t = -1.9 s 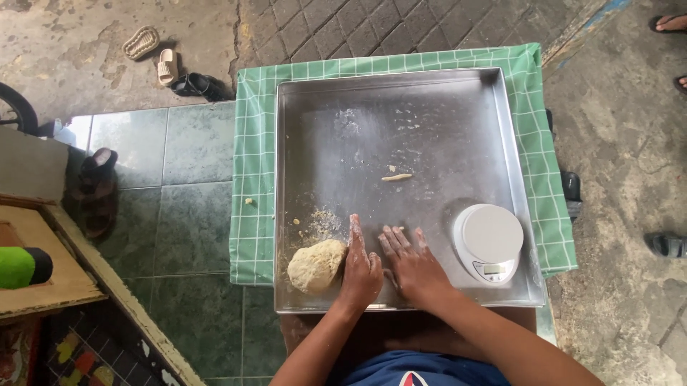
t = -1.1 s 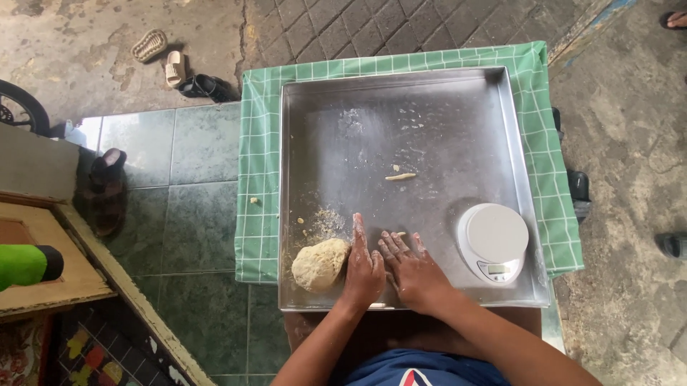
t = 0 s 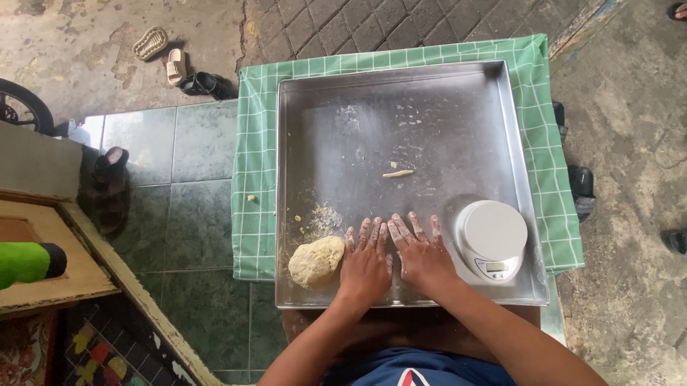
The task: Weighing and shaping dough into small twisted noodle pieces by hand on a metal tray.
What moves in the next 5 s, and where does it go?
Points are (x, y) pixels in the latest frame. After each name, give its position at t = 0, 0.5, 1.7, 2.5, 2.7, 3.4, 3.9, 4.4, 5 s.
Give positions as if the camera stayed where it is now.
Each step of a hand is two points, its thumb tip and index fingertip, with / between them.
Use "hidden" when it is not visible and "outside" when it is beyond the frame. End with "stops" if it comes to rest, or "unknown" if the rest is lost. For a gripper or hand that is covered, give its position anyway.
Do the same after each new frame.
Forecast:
thin rolled dough strand: hidden (389, 238) (392, 237) (392, 233) (392, 232) (384, 229) (400, 228) (415, 228) (406, 234)
left hand: (392, 257)/(384, 224) (390, 261)/(380, 230) (392, 271)/(386, 240) (394, 257)/(388, 226) (390, 264)/(387, 235) (383, 267)/(373, 245) (384, 264)/(382, 234) (403, 237)/(412, 210) (398, 259)/(401, 232)
right hand: (403, 257)/(391, 226) (412, 262)/(398, 230) (419, 265)/(406, 238) (411, 252)/(401, 224) (415, 263)/(404, 234) (390, 254)/(388, 226) (396, 259)/(389, 233) (418, 249)/(423, 225) (412, 266)/(412, 237)

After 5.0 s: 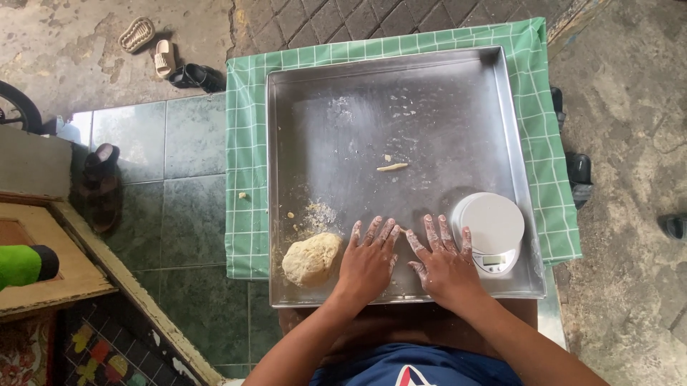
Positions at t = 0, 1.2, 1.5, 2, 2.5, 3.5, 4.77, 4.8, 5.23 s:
thin rolled dough strand: (403, 231) (402, 223) (389, 213) (390, 225) stops
short rolled dough strand: (392, 167) (382, 173) (388, 191) hidden hidden hidden hidden hidden hidden
left hand: (394, 257)/(397, 229) (392, 222)/(393, 217) (382, 215)/(387, 212) (381, 226)/(383, 210) (390, 233)/(390, 228) (382, 220)/(381, 221) (384, 231)/(379, 231) (384, 231)/(380, 232) (382, 225)/(377, 228)
right hand: (409, 263)/(409, 233) (387, 173)/(389, 169) (389, 195)/(389, 189) (390, 222)/(387, 220) (394, 223)/(389, 232) (388, 258)/(393, 224) (396, 228)/(392, 228) (396, 227)/(393, 228) (390, 245)/(397, 226)

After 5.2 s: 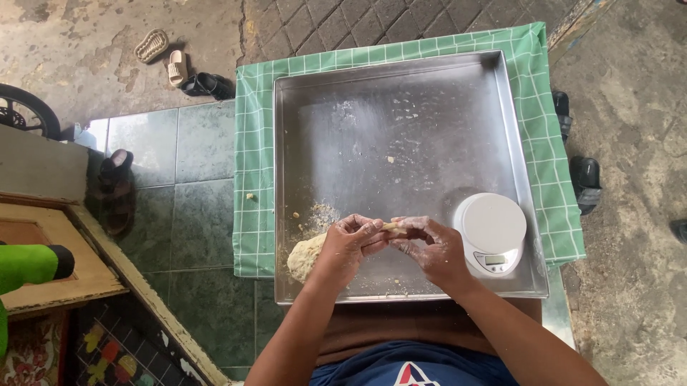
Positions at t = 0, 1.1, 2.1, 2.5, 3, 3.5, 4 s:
left hand: (384, 222)/(380, 225) (385, 227)/(381, 229) (385, 237)/(380, 237) stops
right hand: (392, 241)/(398, 222) (401, 231)/(403, 228) (403, 234)/(401, 235) (403, 230)/(404, 232) (408, 236)/(409, 238) (405, 231)/(404, 229) (404, 231)/(404, 227)

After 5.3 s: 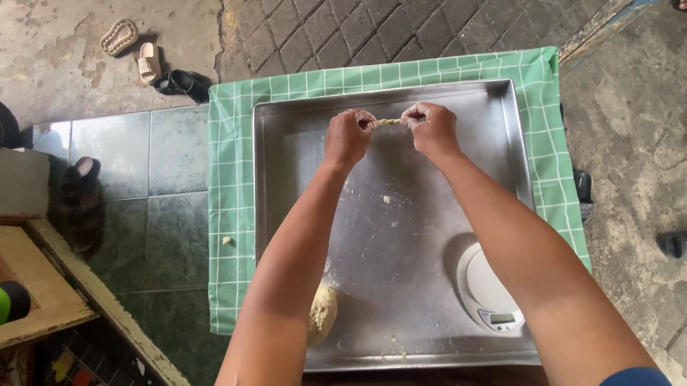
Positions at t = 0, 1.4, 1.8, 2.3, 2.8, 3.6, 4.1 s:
left hand: (369, 126)/(375, 125) (370, 134)/(370, 117) (370, 134)/(370, 117) (371, 136)/(361, 112) (353, 278)/(338, 232) (341, 300)/(326, 294) (342, 301)/(327, 288)
right hand: (404, 121)/(403, 119) (416, 124)/(398, 113) (426, 116)/(404, 108) (433, 124)/(411, 104) (371, 255)/(363, 239) (339, 304)/(344, 293) (342, 301)/(343, 290)

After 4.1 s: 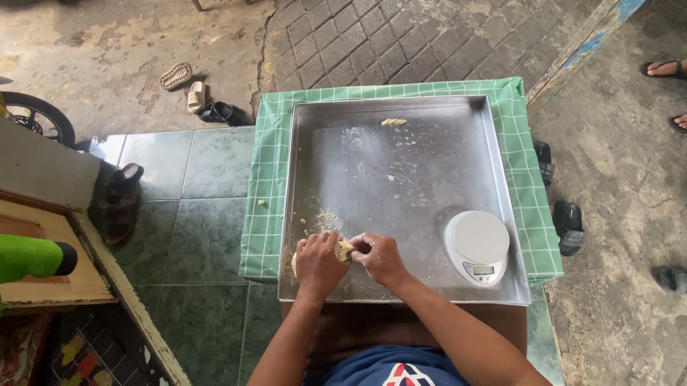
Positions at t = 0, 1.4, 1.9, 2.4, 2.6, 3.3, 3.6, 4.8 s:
torn chunk of dough: (346, 248) (386, 252) (382, 250) (383, 251) (380, 250) (382, 257) (379, 252) (380, 252)
small dough piece: hidden hidden hidden hidden hidden hidden (395, 256) (485, 230)
left hand: (349, 255)/(337, 244) (381, 257)/(393, 242) (381, 257)/(380, 251) (385, 257)/(384, 248) (385, 256)/(383, 251) (382, 260)/(387, 258) (381, 259)/(380, 252) (381, 261)/(379, 254)
right hand: (349, 254)/(350, 245) (386, 257)/(386, 242) (381, 260)/(385, 246) (389, 252)/(391, 246) (385, 253)/(388, 245) (388, 265)/(390, 258) (400, 256)/(396, 252) (478, 228)/(483, 223)

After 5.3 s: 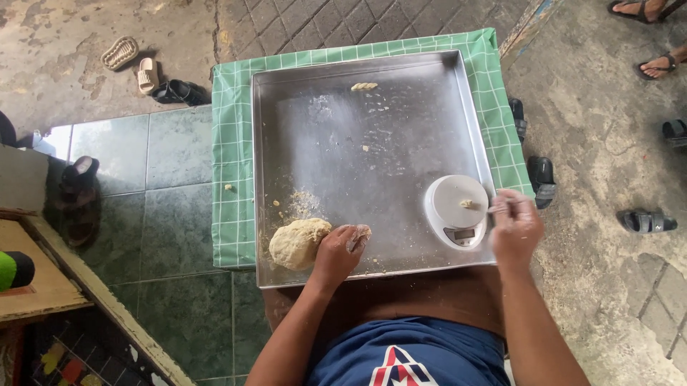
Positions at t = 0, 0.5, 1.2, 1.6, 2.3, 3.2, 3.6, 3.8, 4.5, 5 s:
small dough piece: (466, 203) (466, 203) (442, 200) (430, 198) (353, 212) stops
small dough piece: hidden hidden hidden hidden hidden hidden (444, 206) (464, 201) (456, 195) (456, 195)
left hand: (365, 239)/(361, 232) (370, 240)/(368, 235) (370, 244)/(366, 239) (373, 245)/(369, 242) (357, 238)/(361, 232) (371, 247)/(372, 244) (362, 241)/(359, 235) stops
right hand: (499, 196)/(500, 192) (380, 238)/(383, 229) (445, 212)/(450, 205) (424, 200)/(424, 196) (367, 229)/(365, 222) (377, 246)/(378, 238) (450, 213)/(446, 207) (469, 201)/(465, 199) (488, 189)/(481, 187) (501, 185)/(494, 182)

